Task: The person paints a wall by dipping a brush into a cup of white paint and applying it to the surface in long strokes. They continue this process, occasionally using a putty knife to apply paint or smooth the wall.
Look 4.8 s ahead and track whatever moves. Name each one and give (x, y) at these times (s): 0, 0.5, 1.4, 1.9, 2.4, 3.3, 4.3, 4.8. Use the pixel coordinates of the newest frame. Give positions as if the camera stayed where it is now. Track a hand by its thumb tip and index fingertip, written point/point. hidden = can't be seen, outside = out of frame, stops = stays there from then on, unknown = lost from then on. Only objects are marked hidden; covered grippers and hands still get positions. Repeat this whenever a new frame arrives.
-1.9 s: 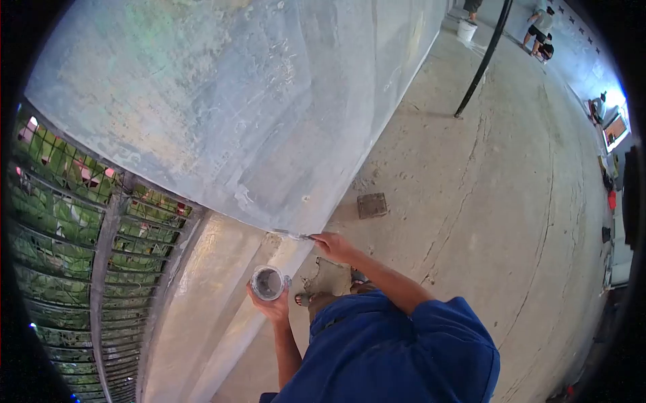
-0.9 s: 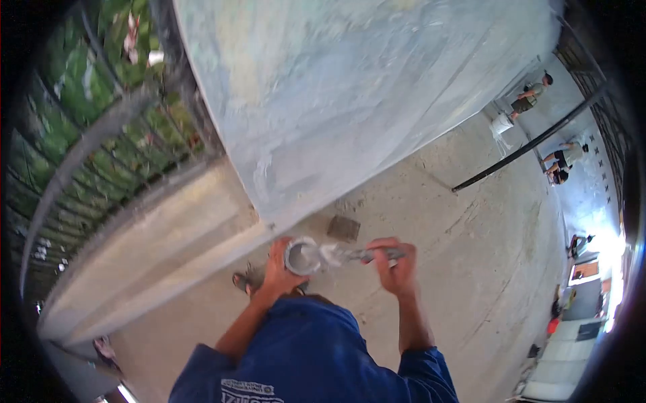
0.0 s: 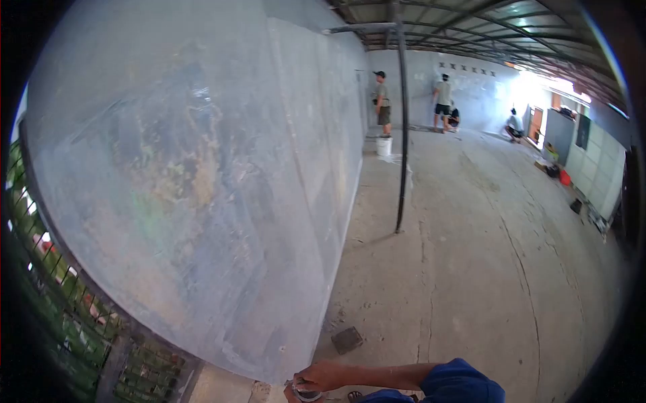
gray-handled paintbrush: (296, 383) (311, 383) (324, 373) (327, 372) (329, 372) (328, 370) (327, 375) (326, 376)
left hand: (322, 393)/(298, 382) outside/(320, 386) (324, 393)/(298, 383) (318, 393)/(295, 383) (322, 396)/(295, 383) stops
right hand: (299, 387)/(300, 383) (309, 385)/(310, 382) (322, 369)/(325, 367) (327, 366)/(328, 364) (328, 366)/(329, 363) (329, 361)/(331, 360) (329, 367)/(332, 366) (327, 369)/(331, 368)

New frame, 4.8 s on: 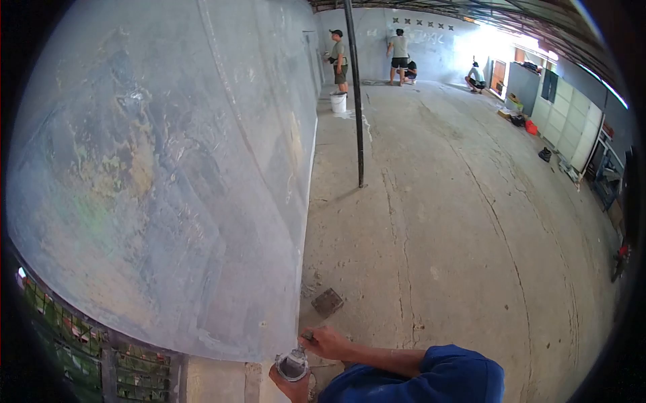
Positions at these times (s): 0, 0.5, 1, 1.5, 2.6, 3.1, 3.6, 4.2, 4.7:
small plastic paint cup: (293, 368) (284, 369) (267, 378) (253, 390) (252, 387) (252, 386) (253, 389) (251, 394) (252, 395)
gray-handled paintbrush: (301, 349) (302, 349) (285, 346) (254, 324) (276, 281) (260, 339) (258, 321) (259, 290) (257, 354)
left hand: (307, 366)/(277, 362) (298, 370)/(270, 365) (281, 377)/(254, 376) (267, 386)/(243, 388) (266, 384)/(240, 385) (265, 383)/(240, 383) (267, 386)/(241, 386) (265, 391)/(240, 392) (266, 391)/(239, 393)
right hand: (301, 342)/(304, 340) (309, 343)/(311, 344) (303, 345)/(298, 339) (272, 325)/(267, 320) (284, 289)/(282, 285) (277, 339)/(272, 335) (270, 325)/(265, 319) (272, 299)/(270, 293) (274, 352)/(268, 347)

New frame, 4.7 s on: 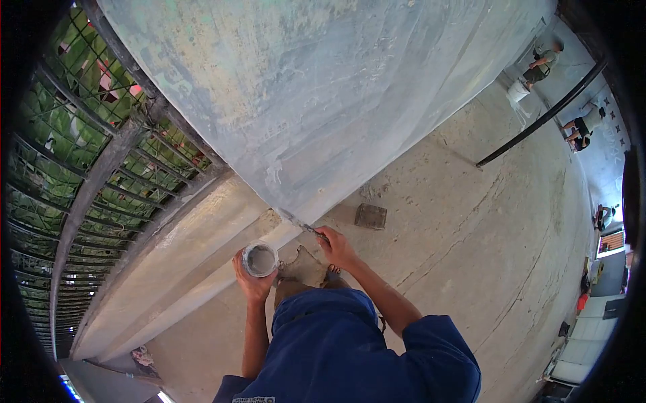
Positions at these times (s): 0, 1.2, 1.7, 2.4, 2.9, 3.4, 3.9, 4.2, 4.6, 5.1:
small plastic paint cup: (259, 260) (253, 266) (242, 272) (245, 267) (239, 273) (245, 267) (243, 273) (247, 270) stops
gray-handled paintbrush: (303, 226) (292, 234) (362, 179) (291, 221) (384, 162) (297, 223) (389, 162) (323, 197) (325, 187) (370, 162)
left hand: (275, 267)/(250, 249) (269, 273)/(242, 255) (257, 276)/(232, 265) (259, 271)/(235, 258) (254, 276)/(228, 266) (262, 271)/(235, 258) (262, 276)/(229, 263) (264, 274)/(236, 262) stops
right hand: (319, 238)/(319, 229) (306, 249)/(303, 239) (371, 193)/(371, 185) (310, 234)/(307, 225) (383, 180)/(386, 174) (315, 236)/(313, 226) (385, 179)/(388, 173) (325, 213)/(329, 202) (345, 199)/(345, 193) (370, 182)/(376, 175)

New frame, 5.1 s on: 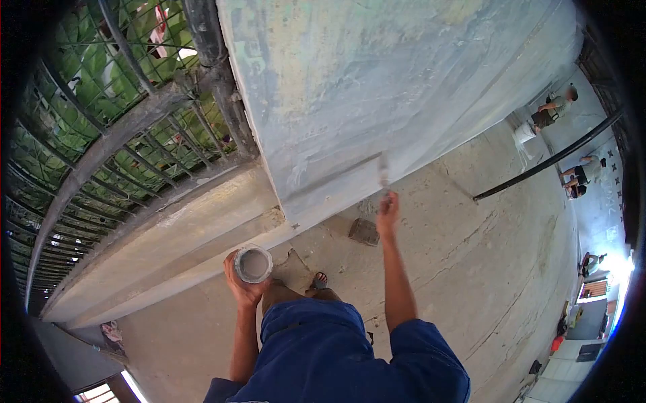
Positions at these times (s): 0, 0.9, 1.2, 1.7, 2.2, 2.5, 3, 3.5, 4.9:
small plastic paint cup: (253, 264) (247, 271) (249, 264) (251, 266) (253, 265) (248, 269) (246, 270) (247, 271) (230, 272)
gray-handled paintbrush: (385, 179) (408, 173) (313, 217) (414, 168) (301, 224) (371, 180) (291, 222) (363, 179) (318, 226)
left hand: (269, 273)/(243, 253) (265, 278)/(233, 259) (267, 270)/(238, 252) (267, 274)/(238, 254) (272, 272)/(241, 254) (264, 277)/(238, 258) (263, 275)/(236, 258) (263, 278)/(235, 260) (248, 274)/(219, 264)
right hand: (382, 198)/(387, 192) (406, 189)/(410, 183) (331, 231)/(333, 221) (410, 185)/(413, 180) (315, 243)/(317, 232) (380, 198)/(382, 191) (307, 241)/(310, 228) (375, 196)/(375, 189) (318, 253)/(319, 245)

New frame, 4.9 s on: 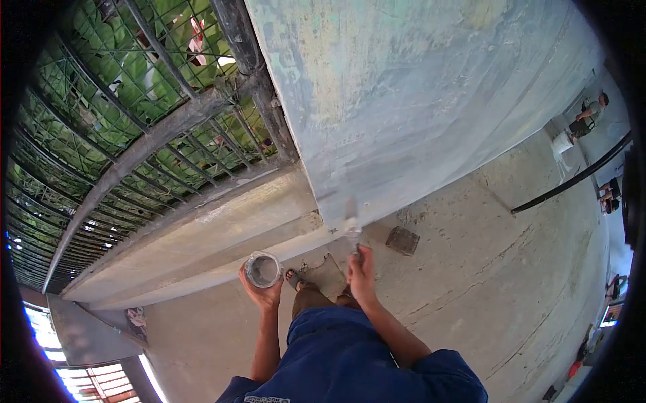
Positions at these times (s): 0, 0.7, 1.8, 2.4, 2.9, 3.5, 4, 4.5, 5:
small plastic paint cup: (263, 270) (279, 268) (341, 265) (327, 251) (321, 255) (312, 244) (326, 251) (362, 240) (370, 237)
gray-handled paintbrush: (353, 231) (359, 230) (342, 260) (331, 240) (320, 247) (310, 239) (326, 242) (374, 230) (388, 220)
left hand: (281, 273)/(253, 262) (294, 276)/(269, 260) (353, 277)/(340, 248) (333, 267)/(332, 233) (325, 270)/(329, 237) (322, 263)/(310, 226) (339, 267)/(321, 229) (370, 257)/(354, 221) (375, 256)/(362, 218)
right hand: (351, 257)/(353, 250) (362, 255)/(363, 249) (355, 261)/(357, 261) (344, 250)/(345, 247) (330, 257)/(336, 251) (307, 245)/(313, 237) (326, 249)/(325, 238) (373, 230)/(373, 221) (394, 212)/(391, 206)

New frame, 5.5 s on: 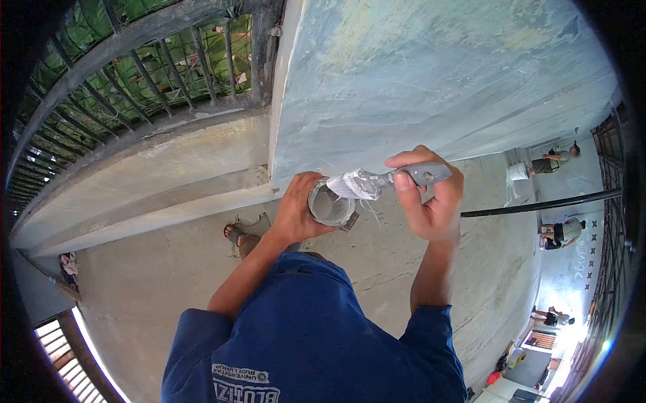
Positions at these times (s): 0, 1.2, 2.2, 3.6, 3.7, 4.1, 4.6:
gray-handled paintbrush: (385, 181) (383, 181) (380, 189) (380, 184) (376, 187) (378, 191) (384, 200)
right hand: (396, 173)/(393, 166) (392, 174)/(395, 173) (390, 183)/(393, 182) (394, 177)/(393, 174) (386, 179)/(386, 177) (388, 188)/(389, 182) (393, 197)/(396, 190)

